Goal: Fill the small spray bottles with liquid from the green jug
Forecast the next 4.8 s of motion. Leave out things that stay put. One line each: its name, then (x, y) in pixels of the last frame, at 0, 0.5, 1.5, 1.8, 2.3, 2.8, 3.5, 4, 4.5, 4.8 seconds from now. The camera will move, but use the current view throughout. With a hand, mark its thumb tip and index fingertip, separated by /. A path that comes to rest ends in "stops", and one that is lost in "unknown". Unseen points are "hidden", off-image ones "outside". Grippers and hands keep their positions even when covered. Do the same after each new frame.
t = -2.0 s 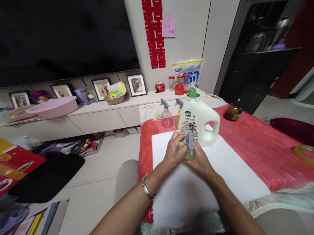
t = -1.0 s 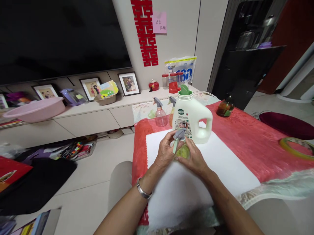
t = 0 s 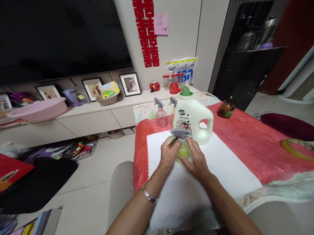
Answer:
right hand: (180, 155)/(186, 137) (183, 154)/(185, 140) (183, 153)/(185, 141) (183, 153)/(185, 140) (182, 153)/(185, 140) (182, 154)/(185, 139) (183, 154)/(183, 142) (181, 154)/(185, 140) stops

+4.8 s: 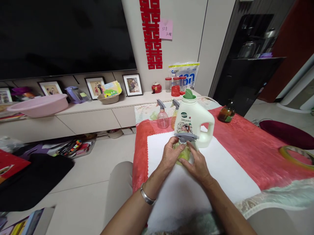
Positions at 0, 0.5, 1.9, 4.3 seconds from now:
round yellow spray bottle with grey trigger: (184, 152) (184, 152) (191, 149) (231, 120)
left hand: (186, 144)/(183, 139) (188, 145)/(181, 139) (177, 144)/(180, 144) (182, 146)/(182, 144)
right hand: (180, 157)/(185, 142) (180, 157)/(183, 144) (186, 158)/(192, 142) (229, 131)/(233, 123)

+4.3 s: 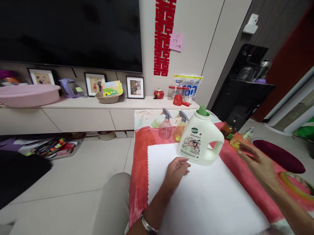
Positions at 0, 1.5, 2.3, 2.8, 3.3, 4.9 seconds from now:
round yellow spray bottle with grey trigger: (239, 141) (234, 153) hidden hidden hidden hidden
ribbed yellow spray bottle: hidden (189, 128) (191, 129) (195, 129) (199, 136) (187, 165)
grey trigger spray head: hidden (194, 115) (198, 112) (197, 107) (212, 102) (188, 147)
left hand: (190, 164)/(188, 161) (187, 164)/(188, 161) (188, 163)/(188, 161) (189, 163)/(189, 161) (188, 164)/(183, 155) (194, 175)/(184, 156)
right hand: (237, 152)/(239, 144) (240, 144)/(255, 126) (192, 107)/(197, 107) (191, 106)/(195, 105) (202, 117)/(206, 97) (187, 154)/(195, 131)

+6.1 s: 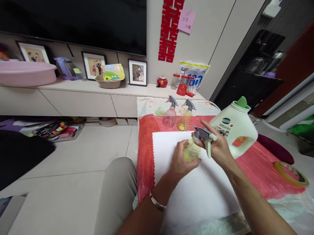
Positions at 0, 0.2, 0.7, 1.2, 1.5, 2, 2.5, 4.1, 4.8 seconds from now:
ribbed yellow spray bottle: (192, 151) (192, 150) (193, 150) (192, 150) (193, 151) (193, 149) (180, 142) (184, 144) (185, 144)
grey trigger spray head: (203, 135) (203, 135) (203, 134) (204, 134) (204, 135) (238, 122) (222, 144) (194, 171) (194, 171)
pale green detergent jug: (233, 130) (233, 130) (233, 130) (233, 130) (233, 130) (233, 130) (233, 130) (228, 131) (237, 140)
left hand: (199, 161)/(190, 141) (199, 160)/(190, 141) (199, 161)/(190, 142) (199, 161)/(190, 143) (200, 162)/(191, 143) (198, 160)/(189, 142) (188, 149)/(175, 136) (190, 151)/(179, 136) (192, 152)/(180, 136)
right hand: (193, 143)/(200, 121) (195, 143)/(200, 120) (196, 142)/(202, 118) (198, 144)/(198, 121) (195, 145)/(197, 123) (220, 127)/(224, 108) (214, 145)/(217, 126) (236, 138)/(235, 138) (252, 139)/(254, 134)

